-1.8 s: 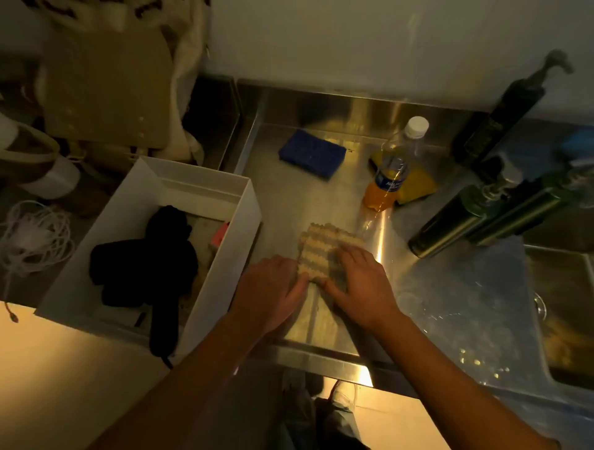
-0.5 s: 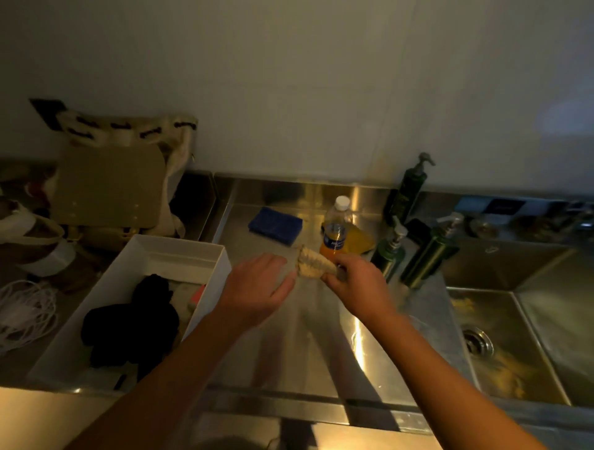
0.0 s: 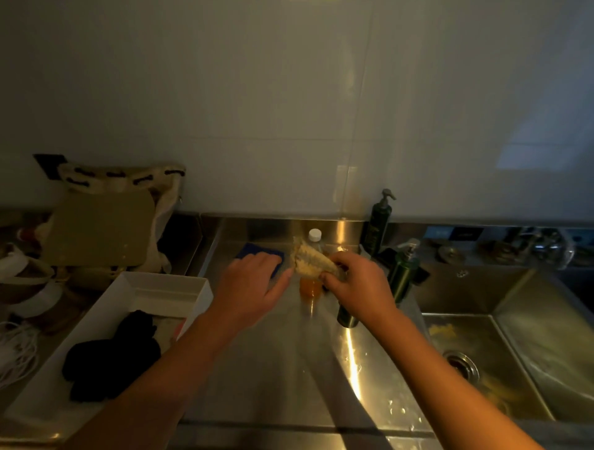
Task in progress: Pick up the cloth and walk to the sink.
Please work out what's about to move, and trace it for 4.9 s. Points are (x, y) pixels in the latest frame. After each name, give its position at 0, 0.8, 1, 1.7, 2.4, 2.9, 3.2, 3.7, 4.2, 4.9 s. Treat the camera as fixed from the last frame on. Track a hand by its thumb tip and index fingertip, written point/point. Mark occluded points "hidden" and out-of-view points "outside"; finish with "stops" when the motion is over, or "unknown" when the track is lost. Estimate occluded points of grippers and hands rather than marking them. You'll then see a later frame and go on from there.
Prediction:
yellow striped cloth: (312, 261) (504, 379) outside outside outside outside outside outside outside outside
left hand: (288, 269)/(281, 265) (459, 366)/(450, 353) (547, 408)/(521, 384) outside outside outside outside outside outside outside
right hand: (322, 275)/(321, 263) (513, 404)/(522, 390) outside outside outside outside outside outside outside outside

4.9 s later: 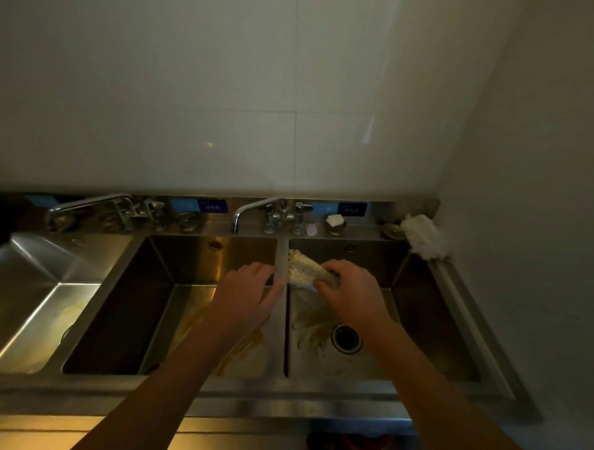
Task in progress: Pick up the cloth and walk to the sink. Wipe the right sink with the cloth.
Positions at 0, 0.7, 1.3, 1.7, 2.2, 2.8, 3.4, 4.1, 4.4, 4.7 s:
yellow striped cloth: (306, 271) (363, 282) (354, 264) (346, 276) (344, 294) (346, 294) (346, 296) (347, 296) (355, 287) (346, 300)
left hand: (282, 277)/(277, 270) (336, 291)/(327, 282) (329, 265)/(324, 267) (326, 279)/(321, 283) (328, 297)/(321, 302) (330, 281)/(325, 281) (334, 274)/(329, 274) (335, 276)/(332, 276) stops
right hand: (316, 280)/(317, 267) (372, 291)/(372, 280) (359, 271)/(361, 266) (350, 282)/(354, 280) (347, 301)/(350, 298) (348, 300)/(351, 298) (348, 303)/(351, 300) (351, 303)/(354, 299) (358, 296)/(361, 291) (354, 305)/(358, 301)

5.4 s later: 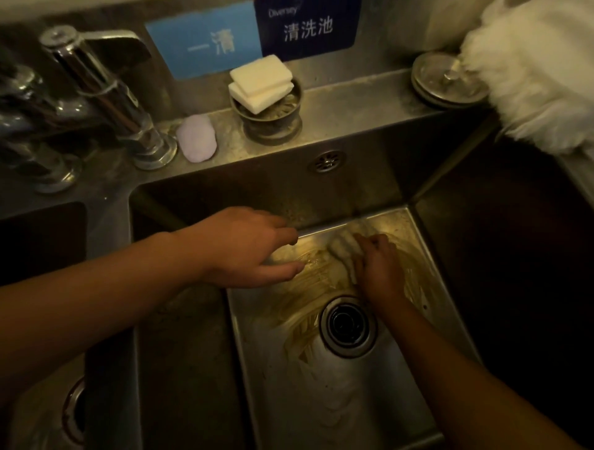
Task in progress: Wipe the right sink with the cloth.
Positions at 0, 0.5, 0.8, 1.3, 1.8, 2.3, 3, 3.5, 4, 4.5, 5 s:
yellow striped cloth: (350, 246) (300, 258) (354, 249) (290, 287) (380, 233) (370, 263) (390, 254) (401, 273) (407, 263) stops
left hand: (304, 268)/(304, 242) (306, 263)/(301, 240) (305, 262)/(302, 239) (304, 263)/(298, 240) (306, 260)/(301, 240) (307, 261)/(301, 240) (360, 285)/(359, 256) (366, 283)/(361, 257) (370, 279)/(368, 254) stops
right hand: (357, 257)/(357, 236) (297, 285)/(290, 265) (357, 254)/(362, 235) (298, 286)/(288, 275) (391, 254)/(381, 230) (378, 273)/(374, 255) (399, 273)/(397, 250) (413, 282)/(411, 268) (415, 289)/(420, 254) (412, 286)/(420, 256) (410, 283)/(427, 257)

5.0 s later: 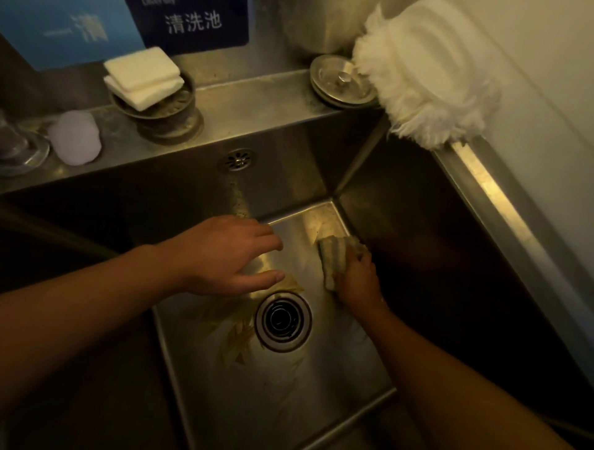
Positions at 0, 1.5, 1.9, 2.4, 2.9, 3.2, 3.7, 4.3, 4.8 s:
yellow striped cloth: (337, 257) (341, 286) (333, 295) (355, 292) (337, 296) (299, 298) (350, 298) (310, 260) (261, 273)
left hand: (286, 274)/(288, 248) (287, 272)/(289, 243) (289, 275)/(291, 247) (291, 278)/(293, 250) (291, 280)/(294, 252) (290, 279)/(291, 252) (288, 281)/(292, 253) (254, 267)/(250, 238) (234, 267)/(229, 237)
right hand: (338, 272)/(352, 246) (343, 302)/(350, 272) (339, 311)/(338, 279) (364, 320)/(357, 276) (340, 311)/(344, 282) (306, 313)/(302, 288) (346, 315)/(360, 286) (320, 273)/(320, 244) (272, 285)/(265, 262)

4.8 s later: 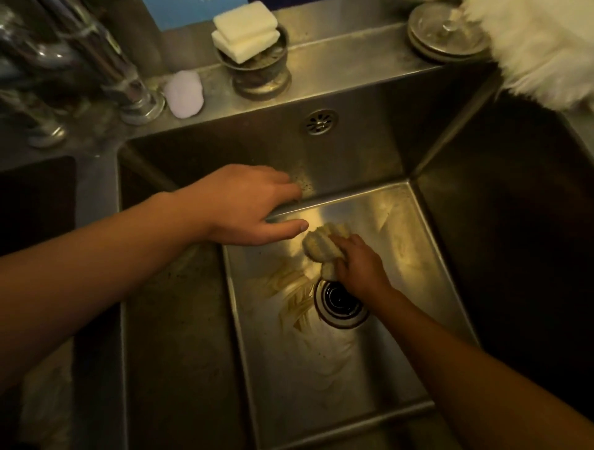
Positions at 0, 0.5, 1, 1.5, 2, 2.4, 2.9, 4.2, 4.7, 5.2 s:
yellow striped cloth: (326, 247) (298, 228) (266, 253) (258, 261) (247, 254) (247, 277) (254, 321) (276, 307) (268, 300) (253, 316)
left hand: (308, 225)/(303, 200) (261, 219)/(264, 191) (241, 204)/(247, 180) (229, 205)/(230, 192) (227, 205)/(233, 183) (227, 207)/(235, 178) (224, 202)/(231, 177) (222, 201)/(230, 176) (222, 197)/(230, 175) (222, 196)/(229, 174)
right hand: (336, 260)/(330, 236) (312, 236)/(300, 218) (284, 256)/(264, 241) (274, 261)/(255, 250) (258, 261)/(250, 239) (264, 287)/(247, 262) (275, 325)/(256, 311) (292, 317)/(278, 294) (286, 304)/(271, 286) (269, 321)/(249, 305)

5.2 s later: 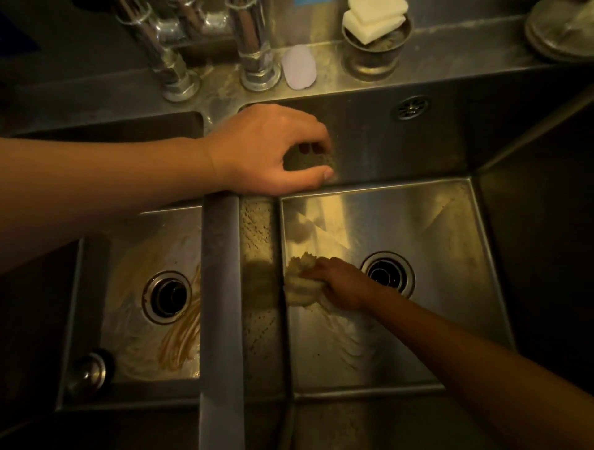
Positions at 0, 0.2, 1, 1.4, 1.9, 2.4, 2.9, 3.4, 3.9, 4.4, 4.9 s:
yellow striped cloth: (303, 280) (307, 311) (366, 322) (362, 328) (373, 336) (339, 337) (343, 321) (332, 345) (341, 286) (318, 302) (340, 325)
left hand: (336, 164)/(330, 146) (336, 165)/(330, 147) (347, 185)/(336, 157) (356, 380)/(350, 317) (353, 388)/(344, 332) (339, 375)/(340, 326) (343, 373)/(344, 321) (344, 368)/(344, 319) (342, 364)/(343, 313) (341, 359)/(341, 309) (346, 363)/(342, 307)
right hand: (317, 287)/(301, 270) (325, 311)/(303, 304) (382, 329)/(367, 299) (381, 337)/(356, 320) (386, 353)/(368, 314) (336, 355)/(345, 316) (352, 339)/(348, 298) (339, 364)/(335, 317) (346, 296)/(349, 271) (322, 310)/(325, 284) (350, 342)/(340, 307)

